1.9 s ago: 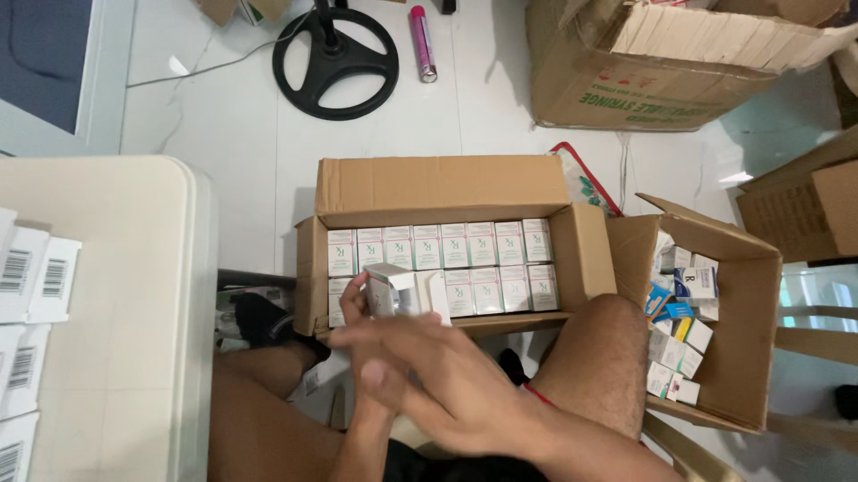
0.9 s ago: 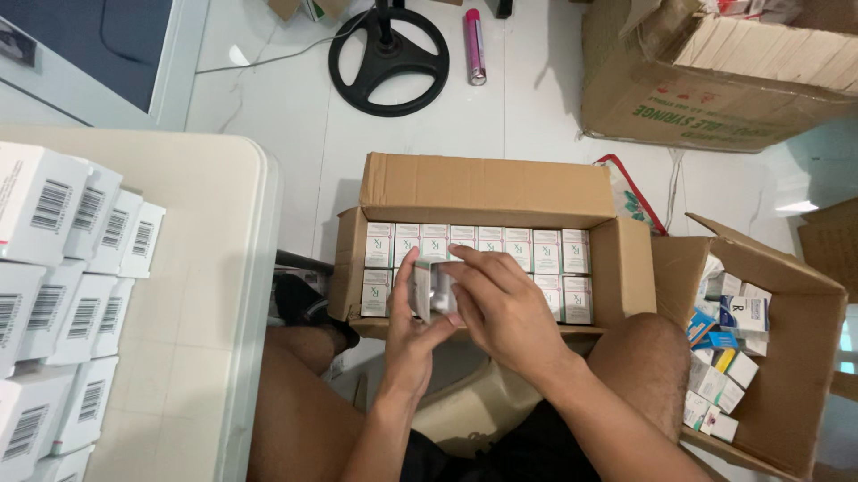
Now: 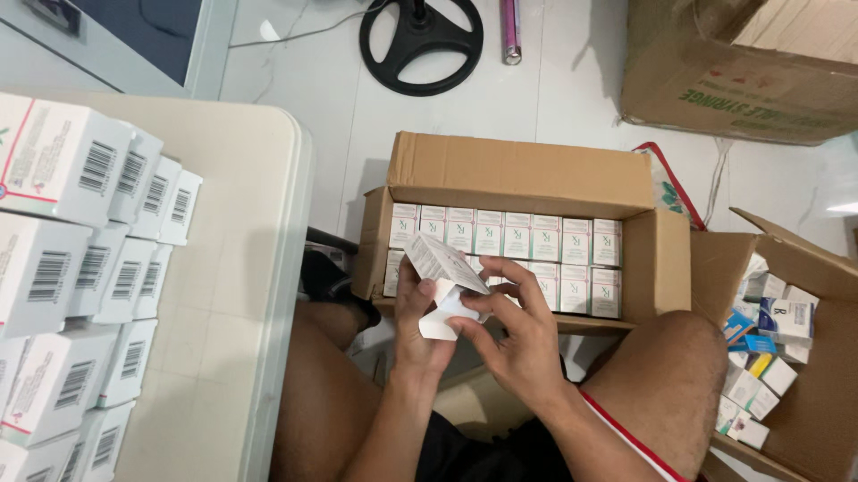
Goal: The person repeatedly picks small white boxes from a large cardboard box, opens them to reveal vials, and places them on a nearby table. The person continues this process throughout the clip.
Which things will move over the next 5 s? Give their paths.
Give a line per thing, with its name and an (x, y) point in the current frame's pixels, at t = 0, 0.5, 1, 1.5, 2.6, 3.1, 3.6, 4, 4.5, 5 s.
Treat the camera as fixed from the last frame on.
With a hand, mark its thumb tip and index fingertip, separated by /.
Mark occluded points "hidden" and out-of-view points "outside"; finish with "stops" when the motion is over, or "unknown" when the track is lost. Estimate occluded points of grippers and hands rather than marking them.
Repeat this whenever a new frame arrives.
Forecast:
white Rx medicine box: (442, 274) (428, 273) (426, 276) (417, 276) (412, 295) (401, 286) (401, 286) (408, 290) (422, 295) (426, 294)
white plastic tray with vial and ampoule: hidden hidden hidden hidden (448, 343) (502, 341) (481, 344) (486, 346) (491, 335) (498, 335)
left hand: (428, 285)/(426, 241) (434, 270)/(404, 247) (437, 276)/(401, 250) (430, 277)/(396, 253) (387, 273)/(400, 253) (346, 268)/(400, 248) (352, 274)/(384, 241) (366, 274)/(393, 240) (384, 267)/(417, 246) (394, 267)/(418, 243)
right hand: (455, 321)/(468, 302) (462, 310)/(468, 292) (455, 314)/(458, 285) (458, 307)/(459, 292) (476, 354)/(454, 327) (545, 344)/(543, 315) (511, 329)/(501, 315) (514, 332)/(515, 317) (518, 318)/(523, 308) (517, 315)/(527, 305)

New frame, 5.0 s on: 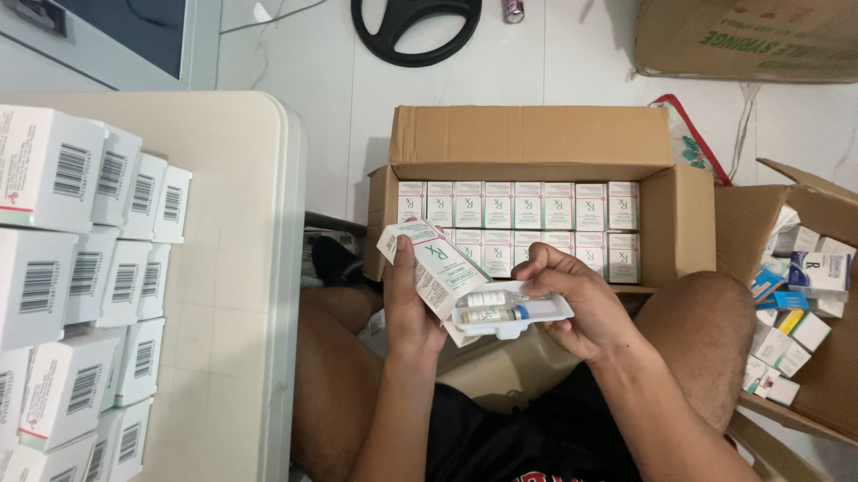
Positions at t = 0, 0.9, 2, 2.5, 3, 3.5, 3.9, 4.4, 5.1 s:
white Rx medicine box: (434, 269) (450, 266) (470, 272) (489, 266) (490, 264) (489, 255) (485, 255) (481, 248) (475, 243)
white plastic tray with vial and ampoule: (511, 307) (513, 289) hidden hidden hidden hidden hidden hidden hidden
left hand: (400, 243)/(424, 218) (416, 252)/(423, 223) (413, 251)/(470, 241) (469, 264)/(467, 227) (465, 250)/(471, 237) (452, 257)/(478, 245) (450, 254)/(472, 242) (427, 249)/(452, 215) (430, 241)/(430, 203)
right hand: (529, 285)/(540, 274) (530, 267)/(529, 267) (495, 280)/(507, 259) (506, 271)/(524, 259) (508, 285)/(512, 247) (509, 280)/(518, 256) (520, 277)/(514, 265) (526, 280)/(517, 267) (522, 276)/(532, 252)

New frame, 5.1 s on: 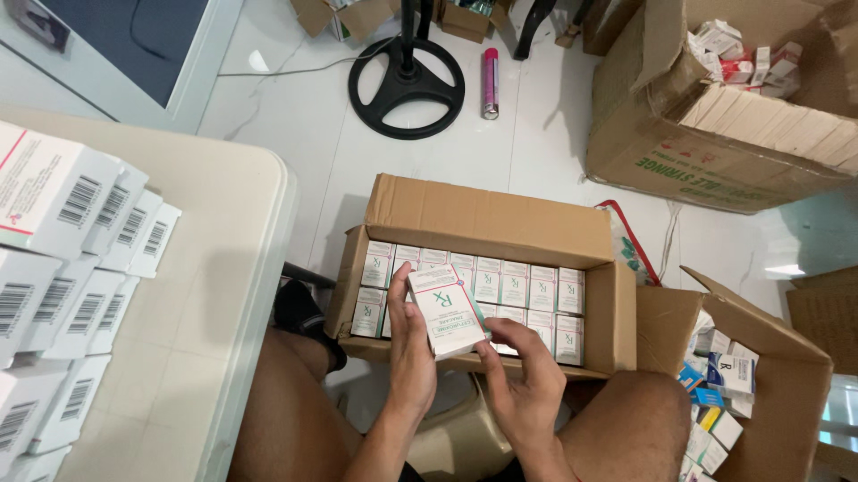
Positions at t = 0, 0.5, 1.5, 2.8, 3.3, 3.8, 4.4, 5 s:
white Rx medicine box: (445, 311) (463, 307) (459, 380) outside outside hidden hidden hidden
left hand: (402, 303)/(405, 266) (471, 325)/(419, 270) (483, 427)/(401, 349) outside (370, 394)/(307, 349) (468, 321)/(473, 324) stops
right hand: (486, 346)/(497, 324) (501, 338)/(526, 302) (496, 323)/(492, 264) (76, 428)/outside (333, 363)/(307, 311) (481, 369)/(486, 369) (535, 335)/(564, 339) (545, 329)/(577, 351)

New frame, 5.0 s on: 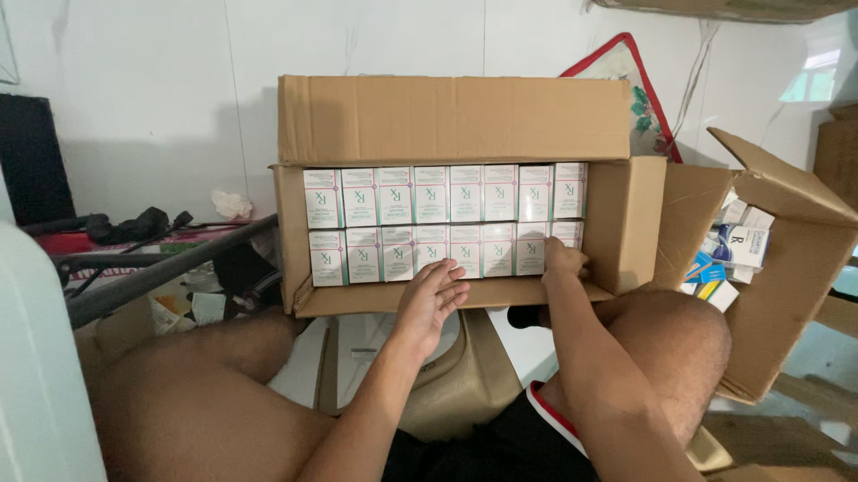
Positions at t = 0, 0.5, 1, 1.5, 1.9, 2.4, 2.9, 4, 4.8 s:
white Rx medicine box: (567, 238) (564, 236) (571, 245) (554, 267) (494, 382) (469, 387) (460, 369) (467, 382) (458, 378)
left hand: (444, 264)/(452, 263) (445, 266)/(453, 266) (448, 277)/(455, 273) (459, 311)/(449, 294) (469, 345)/(456, 317) (439, 318)/(426, 295) (428, 315)/(408, 278) (465, 344)/(427, 274) (452, 332)/(405, 275)
right hand: (544, 237)/(580, 255) (556, 241)/(576, 255) (570, 248)/(589, 275) (558, 276)/(584, 261) (507, 357)/(523, 326) (502, 381)/(509, 368) (512, 360)/(510, 352) (498, 366)/(502, 354) (500, 366)/(495, 333)

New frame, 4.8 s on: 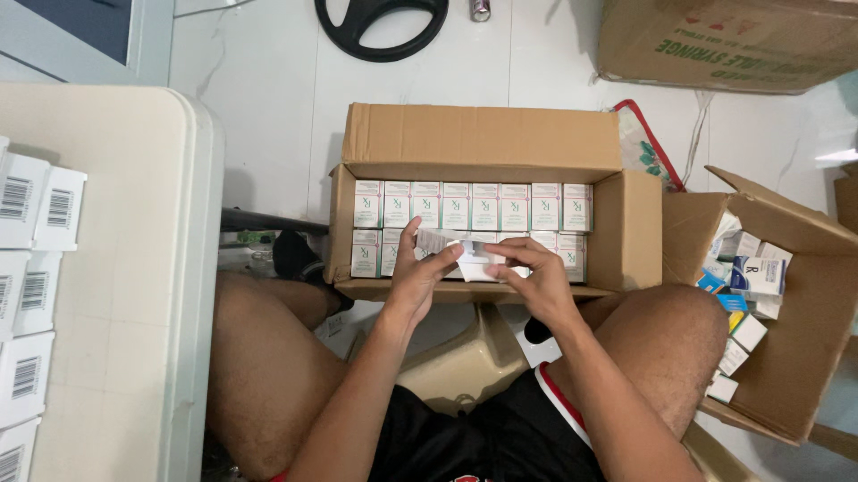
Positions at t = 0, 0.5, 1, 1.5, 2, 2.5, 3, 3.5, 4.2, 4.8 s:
white Rx medicine box: (453, 250) (461, 251) (435, 224) (377, 217) (422, 165) (431, 172) (410, 171) (407, 176) (385, 233) (368, 241)
white plastic tray: hidden hidden (478, 270) (460, 254) (471, 200) (487, 204) (482, 209) (512, 218) (504, 231) (484, 236)
glass vial with blue cap: hidden hidden hidden (414, 273) (429, 218) (451, 227) (457, 215) (497, 230) (488, 241) (460, 248)
clear glass ampoule: hidden hidden hidden hidden (456, 256) (470, 264) (463, 267) (497, 281) (492, 295) (469, 303)
left hand: (454, 250)/(423, 220) (465, 260)/(437, 233) (442, 252)/(404, 195) (375, 253)/(339, 193) (399, 191)/(429, 170) (416, 199)/(401, 171) (423, 201)/(361, 181) (425, 220)/(359, 180) (446, 273)/(343, 230) (410, 269)/(309, 248)
right hand: (489, 271)/(486, 246) (489, 271)/(491, 257) (494, 286)/(505, 280) (490, 275)/(500, 242) (480, 206)/(492, 192) (485, 206)/(498, 195) (474, 212)/(483, 192) (522, 205)/(517, 199) (511, 211)/(533, 194) (477, 214)/(503, 205)

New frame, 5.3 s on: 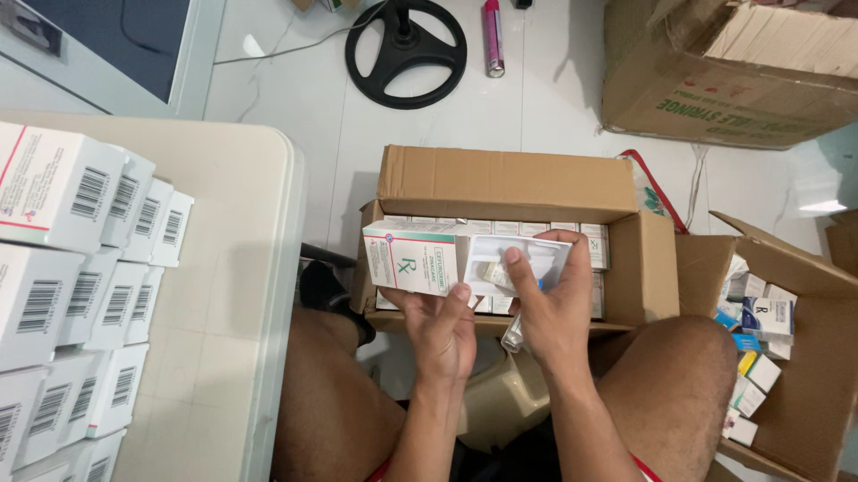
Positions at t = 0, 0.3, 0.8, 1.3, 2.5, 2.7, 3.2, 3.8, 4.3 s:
clear glass ampoule: (513, 335) (527, 348) (544, 347) (546, 350) (530, 342) (534, 348) (537, 353) (531, 342) (541, 342)
left hand: (464, 290)/(412, 249) (471, 288)/(390, 255) (475, 292)/(389, 256) (454, 283)/(390, 250) (468, 288)/(403, 258) stops
right hand: (510, 251)/(538, 245) (499, 282)/(530, 241) (508, 293)/(538, 237) (514, 287)/(528, 260) (516, 285)/(564, 264) (515, 300)/(533, 283) (515, 300)/(522, 279) (512, 286)/(571, 247) (513, 284)/(525, 259)

